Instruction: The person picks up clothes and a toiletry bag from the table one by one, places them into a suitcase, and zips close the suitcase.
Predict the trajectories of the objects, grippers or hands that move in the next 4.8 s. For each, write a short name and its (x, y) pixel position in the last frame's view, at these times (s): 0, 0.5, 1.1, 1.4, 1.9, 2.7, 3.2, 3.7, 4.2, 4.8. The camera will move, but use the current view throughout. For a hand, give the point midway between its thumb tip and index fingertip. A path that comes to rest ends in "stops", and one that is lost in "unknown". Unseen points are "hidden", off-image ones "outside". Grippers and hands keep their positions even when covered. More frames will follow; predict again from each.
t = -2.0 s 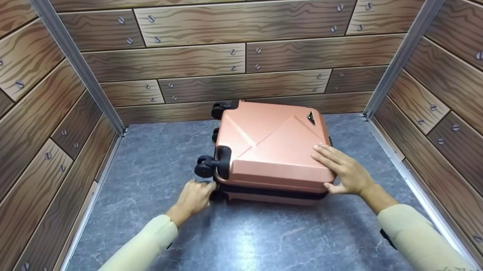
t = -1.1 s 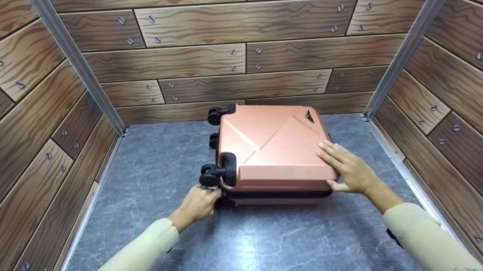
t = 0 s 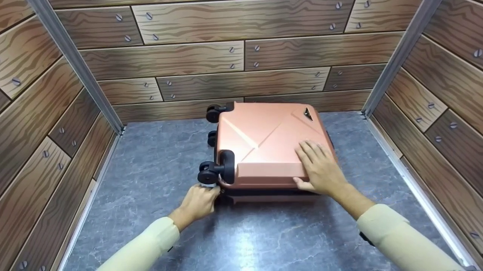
left hand: (221, 197) (221, 197) (222, 197) (222, 197) (222, 196) (219, 193) (217, 190) (213, 185) (212, 186) unknown
right hand: (300, 165) (277, 165) (255, 165) (243, 166) (235, 164) stops

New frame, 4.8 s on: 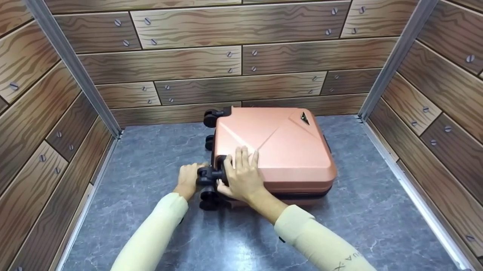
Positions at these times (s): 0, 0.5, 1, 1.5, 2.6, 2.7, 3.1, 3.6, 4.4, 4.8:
rose-gold hard-shell suitcase: (272, 154) (269, 157) (268, 160) (266, 163) (263, 153) (263, 153) (267, 155) (278, 156) (284, 155) (283, 154)
right hand: (232, 172) (233, 177) (235, 186) (236, 193) (268, 186) (270, 185) (296, 183) (329, 174) (296, 158) (293, 168)

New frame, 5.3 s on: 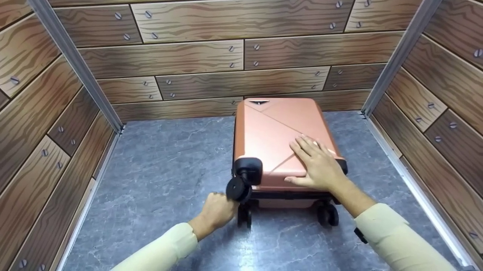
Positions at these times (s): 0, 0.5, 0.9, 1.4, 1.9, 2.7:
rose-gold hard-shell suitcase: (285, 150) (285, 150) (285, 149) (282, 140) (279, 129) (277, 127)
left hand: (242, 203) (232, 184) (232, 174) (266, 148) (266, 135) (216, 142)
right hand: (294, 163) (294, 164) (293, 162) (291, 151) (289, 139) (325, 140)

